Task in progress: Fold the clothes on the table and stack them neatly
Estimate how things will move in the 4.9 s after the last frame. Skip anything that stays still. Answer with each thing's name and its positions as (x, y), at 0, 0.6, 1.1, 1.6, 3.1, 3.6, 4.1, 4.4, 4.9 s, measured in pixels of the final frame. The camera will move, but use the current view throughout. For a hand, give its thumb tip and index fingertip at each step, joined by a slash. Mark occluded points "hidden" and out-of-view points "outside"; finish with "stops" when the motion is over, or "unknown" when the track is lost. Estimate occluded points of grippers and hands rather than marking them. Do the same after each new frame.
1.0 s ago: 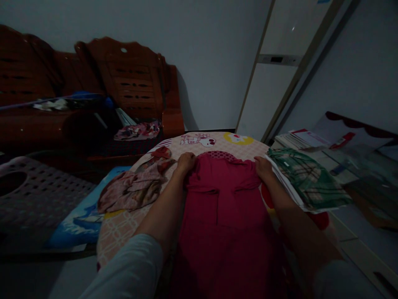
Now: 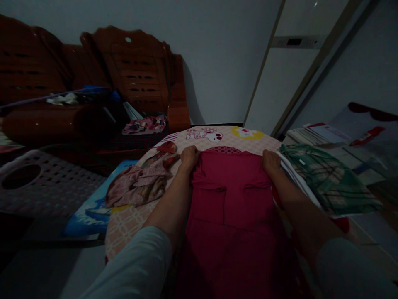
left hand: (198, 153)/(197, 153) (209, 162)/(215, 154) (189, 166)/(191, 162) (192, 167)/(194, 162) (217, 151)/(220, 144) (200, 154)/(206, 154) unknown
right hand: (265, 156)/(264, 157) (243, 160)/(242, 161) (221, 196)/(215, 185) (221, 191)/(216, 190) (228, 189)/(230, 195) (229, 191)/(232, 197) (231, 192)/(232, 198) (230, 193)/(231, 197) (239, 171)/(237, 173)

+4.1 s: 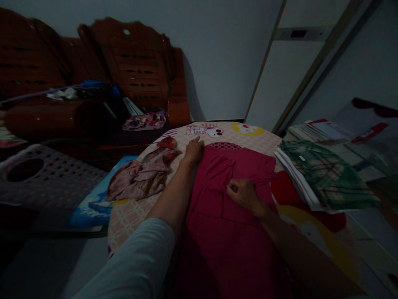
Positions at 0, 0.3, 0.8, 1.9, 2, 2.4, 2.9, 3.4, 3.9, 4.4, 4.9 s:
right hand: (230, 187)/(230, 193) (229, 188)/(230, 192) (239, 166)/(236, 168) (242, 172)/(238, 171) (236, 184)/(233, 183) (227, 196)/(232, 200) (223, 200)/(228, 202) (224, 200)/(226, 201) (222, 198)/(231, 204) (259, 177)/(257, 180) (277, 177)/(275, 176)

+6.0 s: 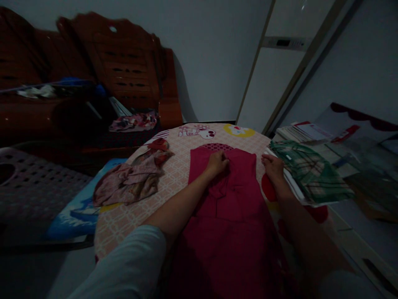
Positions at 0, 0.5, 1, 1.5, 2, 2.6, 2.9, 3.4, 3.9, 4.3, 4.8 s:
left hand: (228, 161)/(228, 161) (227, 160)/(227, 160) (225, 162)/(228, 159) (221, 161)/(224, 155) (222, 159)/(229, 153) (225, 162)/(229, 160) (222, 163)/(228, 159) (240, 175)/(245, 171) (238, 174)/(239, 163) (238, 173)/(235, 161) (235, 166)/(235, 159)
right hand: (264, 159)/(261, 156) (256, 156)/(251, 155) (253, 156)/(248, 153) (252, 155)/(248, 151) (230, 189)/(230, 187) (232, 185)/(231, 186) (230, 187)/(230, 192) (255, 159)/(250, 158) (249, 153)/(248, 153) (251, 152)/(250, 149) (249, 168)/(245, 161)

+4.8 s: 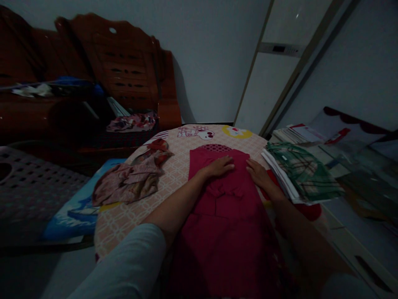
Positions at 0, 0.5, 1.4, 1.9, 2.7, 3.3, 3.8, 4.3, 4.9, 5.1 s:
magenta T-shirt: (222, 206) (222, 211) (222, 209) (223, 213) (224, 191) (224, 178) (221, 180) stops
left hand: (233, 166)/(233, 159) (231, 151)/(231, 152) (202, 225)/(204, 215) (209, 227)/(207, 225) (204, 162)/(200, 162) (204, 144)/(202, 144) (213, 166)/(215, 159) (227, 170)/(232, 168) (241, 169)/(242, 160) (237, 162)/(236, 154)
right hand: (247, 168)/(243, 162) (261, 196)/(258, 196) (264, 228)/(270, 231) (277, 232)/(272, 232) (261, 163)/(255, 159) (252, 146)/(247, 143) (236, 170)/(233, 162) (247, 174)/(240, 171) (242, 174)/(242, 169) (243, 175)/(241, 170)

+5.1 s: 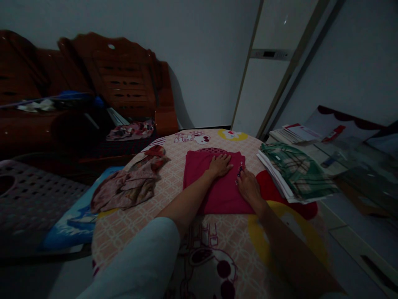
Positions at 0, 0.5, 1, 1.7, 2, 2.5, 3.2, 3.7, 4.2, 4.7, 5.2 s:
magenta T-shirt: (218, 184) (218, 183) (219, 185) (218, 184) (219, 185) (220, 185) (220, 189) (221, 194) stops
left hand: (233, 165)/(232, 157) (208, 170)/(210, 162) (208, 169)/(206, 159) (195, 157)/(195, 154) (196, 156)/(194, 153) (195, 157)/(193, 157) (189, 174)/(190, 169) (189, 194)/(191, 192) (214, 187)/(219, 173) (209, 181)/(212, 170) (192, 177)/(194, 173)
right hand: (238, 178)/(237, 173) (245, 166)/(245, 170) (244, 166)/(247, 168) (238, 163)/(238, 165) (238, 160)/(239, 157) (239, 160)/(239, 159) (253, 175)/(252, 174) (260, 193)/(253, 193) (233, 184)/(228, 173) (247, 179)/(241, 174) (251, 178)/(250, 179)

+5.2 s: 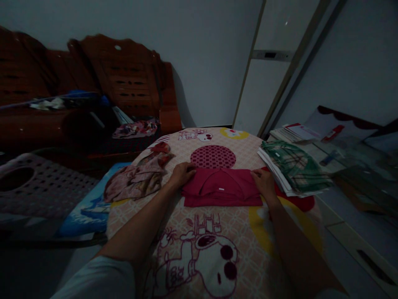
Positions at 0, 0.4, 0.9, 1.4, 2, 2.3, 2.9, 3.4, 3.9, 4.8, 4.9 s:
left hand: (195, 171)/(197, 168) (195, 171)/(197, 168) (194, 171)/(197, 168) (194, 171)/(196, 169) (194, 171)/(196, 169) (194, 171)/(196, 168) (193, 185)/(194, 186) (197, 194)/(195, 191) (204, 189)/(201, 191) (192, 169)/(194, 167) (192, 170)/(194, 168)
right hand: (252, 173)/(251, 173) (252, 170)/(249, 169) (249, 171)/(248, 172) (249, 172)/(247, 172) (253, 169)/(247, 167) (237, 176)/(234, 171) stops

